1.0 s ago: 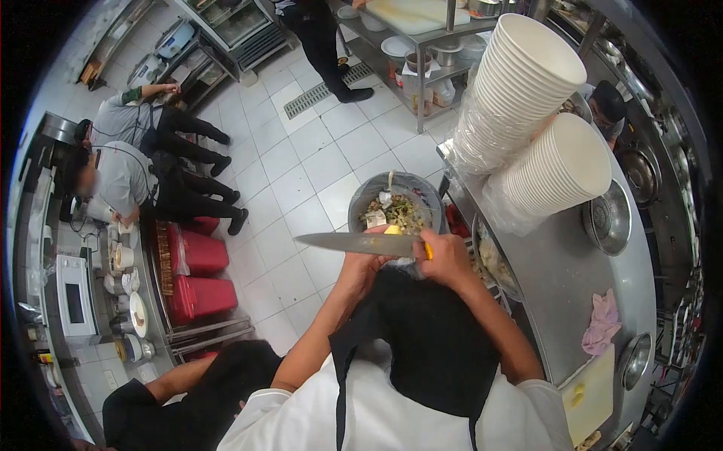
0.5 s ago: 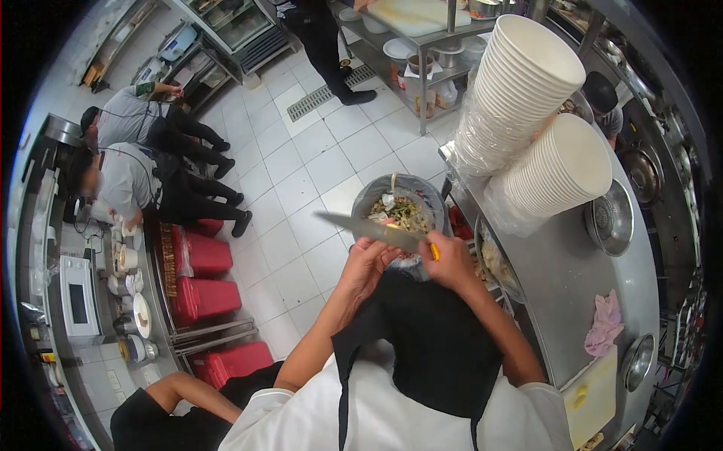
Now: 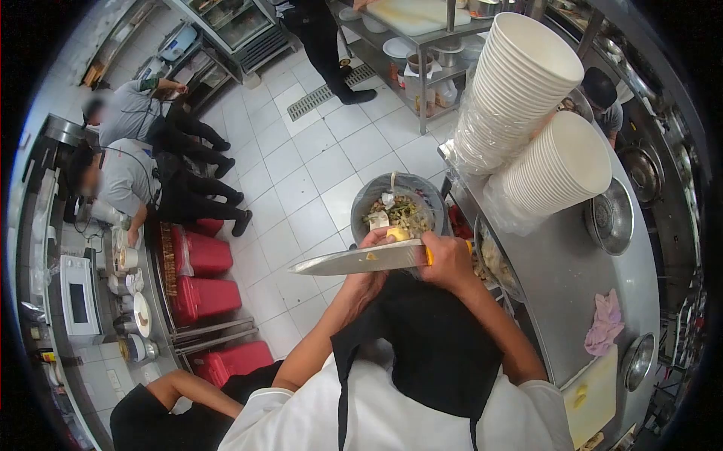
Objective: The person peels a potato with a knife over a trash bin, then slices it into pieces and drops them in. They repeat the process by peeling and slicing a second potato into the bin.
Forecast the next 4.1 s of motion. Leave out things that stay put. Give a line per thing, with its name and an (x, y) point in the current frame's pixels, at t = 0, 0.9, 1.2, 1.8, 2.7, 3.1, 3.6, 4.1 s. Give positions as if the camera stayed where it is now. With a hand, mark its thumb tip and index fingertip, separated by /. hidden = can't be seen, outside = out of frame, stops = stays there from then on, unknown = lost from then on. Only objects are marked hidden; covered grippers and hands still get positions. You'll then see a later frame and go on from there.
chef's knife with yellow handle: (382, 258) (395, 220) (380, 240) (395, 219) (408, 216) (421, 238) (471, 248) (449, 251)
small peeled yellow potato: (396, 235) (389, 236) (389, 230) (384, 235) (375, 251) hidden hidden hidden
left hand: (388, 235)/(394, 228) (388, 242)/(383, 225) (390, 241)/(383, 221) (383, 243)/(379, 225) (390, 251)/(389, 237) (413, 258)/(424, 222) (390, 242)/(379, 214) (399, 252)/(405, 253)
right hand: (420, 246)/(429, 248) (427, 244)/(433, 244) (420, 248)/(428, 248) (427, 248)/(435, 248) (430, 247)/(445, 240) (440, 261)/(455, 247) (485, 286)/(507, 278) (460, 296)/(480, 288)

